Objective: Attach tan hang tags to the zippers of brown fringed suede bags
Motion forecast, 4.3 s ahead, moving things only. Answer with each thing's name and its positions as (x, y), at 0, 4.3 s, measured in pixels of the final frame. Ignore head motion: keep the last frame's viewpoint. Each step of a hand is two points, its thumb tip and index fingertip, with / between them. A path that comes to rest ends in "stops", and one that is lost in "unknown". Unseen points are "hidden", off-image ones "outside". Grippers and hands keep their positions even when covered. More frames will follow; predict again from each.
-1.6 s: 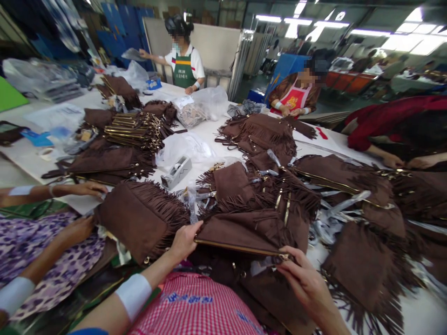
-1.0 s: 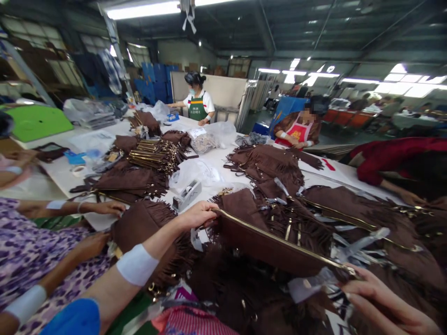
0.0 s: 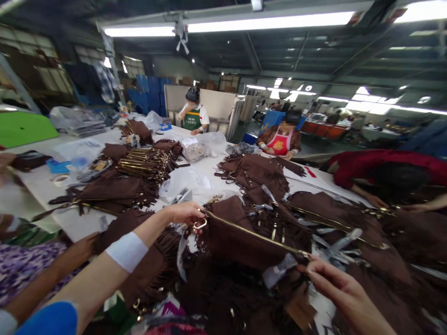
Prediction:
brown fringed suede bag: (244, 256) (197, 254)
wrist strap with gold clasp: (200, 225) (161, 226)
left hand: (207, 220)/(203, 223) (160, 224)/(165, 220)
right hand: (307, 274)/(309, 279) (234, 234)/(236, 241)

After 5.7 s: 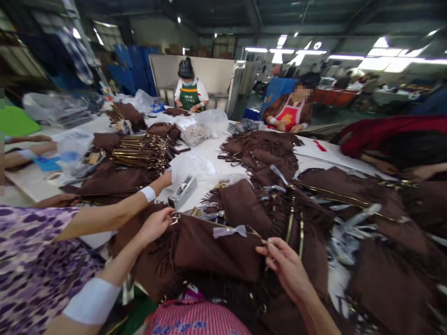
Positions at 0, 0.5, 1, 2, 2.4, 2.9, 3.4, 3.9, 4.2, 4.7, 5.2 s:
brown fringed suede bag: (215, 253) (218, 257) (221, 258) (221, 258) (220, 258) (216, 252) (232, 260) (224, 258) (221, 255) (221, 259) (220, 261)
wrist strap with gold clasp: (174, 220) (181, 224) (182, 224) (188, 224) (192, 213) (249, 247) (295, 302) (293, 280) (275, 278) (268, 289) (260, 297)
tan hang tag with white string: hidden (264, 269) (264, 271) (264, 271) (261, 272) (268, 290) hidden hidden hidden hidden hidden
left hand: (176, 219)/(179, 212) (185, 225)/(185, 214) (181, 228)/(181, 228) (189, 228)/(189, 231) (187, 213)/(190, 218) (253, 244)/(256, 251) (291, 284)/(303, 290) (253, 259)/(257, 254) (251, 278)/(261, 280) (256, 286)/(266, 290) (251, 291)/(259, 295)
right hand: (269, 242)/(269, 245) (269, 251)/(269, 251) (268, 253)/(269, 254) (267, 253)/(268, 253) (262, 253)/(262, 255) (264, 266)/(257, 260) (296, 307)/(287, 316) (298, 286)/(294, 301) (279, 280)/(280, 299) (271, 296)/(262, 281) (266, 304)/(259, 297)

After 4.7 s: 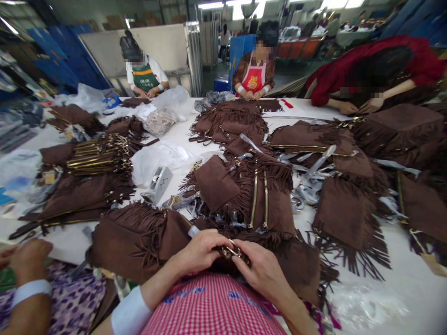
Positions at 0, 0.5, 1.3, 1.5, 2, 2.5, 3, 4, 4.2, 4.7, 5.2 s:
brown fringed suede bag: (189, 240) (189, 242) (190, 242) (190, 242) (190, 243) (191, 244) (193, 243) (195, 244) stops
wrist strap with gold clasp: (235, 250) (229, 260) (226, 260) (226, 261) (234, 257) (238, 254) (235, 259) (234, 258) (233, 260) (240, 258) (241, 258)
left hand: (223, 252)/(233, 252) (221, 257)/(228, 258) (219, 257)/(229, 258) (220, 260)/(228, 262) (218, 256)/(230, 249) (228, 257)/(230, 254) (227, 244)/(225, 244) (231, 254)/(234, 258) (231, 256)/(233, 261) (231, 257)/(234, 256) (231, 252)/(231, 257)
right hand: (236, 256)/(230, 245) (233, 263)/(228, 259) (232, 264)/(225, 256) (231, 267)/(224, 258) (236, 263)/(230, 255) (241, 260)/(236, 253) (240, 265)/(235, 259) (236, 262)/(229, 264) (236, 266)/(228, 263) (242, 264)/(236, 258) (241, 262)/(236, 263)

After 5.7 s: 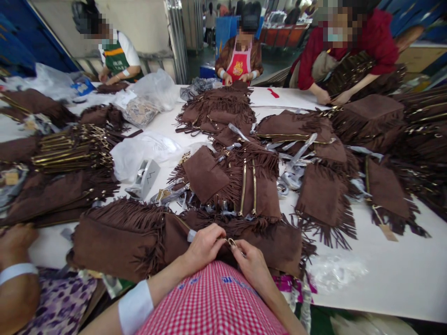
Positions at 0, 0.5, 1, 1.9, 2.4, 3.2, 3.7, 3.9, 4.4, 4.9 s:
wrist strap with gold clasp: (233, 244) (230, 243) (227, 246) (227, 251) (227, 251) (224, 244) (224, 245) (229, 249) (231, 239) (242, 238)
left hand: (223, 239)/(224, 242) (222, 241)/(227, 241) (223, 246)/(233, 246) (221, 247)/(230, 248) (224, 245)/(222, 254) (224, 250)/(222, 249) (218, 251)/(220, 239) (220, 247)/(224, 244) (218, 250)/(224, 243) (240, 248)/(241, 238)
right hand: (233, 245)/(228, 249) (230, 246)/(225, 248) (228, 248)/(225, 255) (229, 256)/(222, 252) (228, 255)/(225, 257) (229, 248)/(226, 252) (229, 249)/(225, 252) (232, 251)/(230, 256) (243, 237)/(237, 241) (249, 231)/(249, 230)

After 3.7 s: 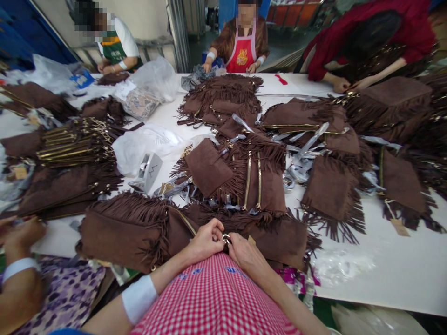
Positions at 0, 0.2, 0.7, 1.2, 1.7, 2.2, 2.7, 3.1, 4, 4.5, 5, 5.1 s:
brown fringed suede bag: (189, 234) (189, 235) (194, 232) (193, 231) (196, 229) (198, 228) (195, 228) stops
wrist strap with gold clasp: (227, 239) (232, 243) (234, 234) (246, 233) (242, 226) (241, 227) (235, 228) (236, 229) (235, 231) (228, 237) (230, 235) (225, 238)
left hand: (221, 245)/(223, 234) (223, 241)/(227, 239) (221, 244)/(227, 237) (244, 243)/(245, 233) (246, 233)/(242, 243) (228, 226)/(232, 221) (228, 234)/(230, 226) (227, 235)/(230, 226) (230, 232)/(232, 234) (227, 234)/(230, 237) (230, 231)/(232, 224) (230, 225)/(229, 217)
right hand: (233, 243)/(228, 246) (235, 246)/(233, 250) (246, 232)/(240, 236) (254, 227)/(253, 226) (245, 234)/(243, 237) (247, 230)/(246, 238) (240, 232)/(239, 239) (240, 233)/(240, 240) (237, 233)/(236, 241) (234, 236)/(233, 243) (238, 232)/(231, 237) (233, 231)/(228, 233)

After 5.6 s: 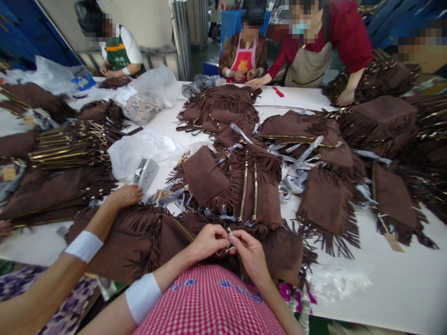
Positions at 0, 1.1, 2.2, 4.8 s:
tan hang tag with white string: hidden (231, 249) hidden (180, 196)
left hand: (232, 243)/(227, 246) (222, 246)/(227, 238) (221, 230)/(229, 230) (179, 190)/(178, 195)
right hand: (230, 235)/(228, 238) (237, 246)/(242, 240) (224, 243)/(223, 231) (216, 214)/(214, 211)

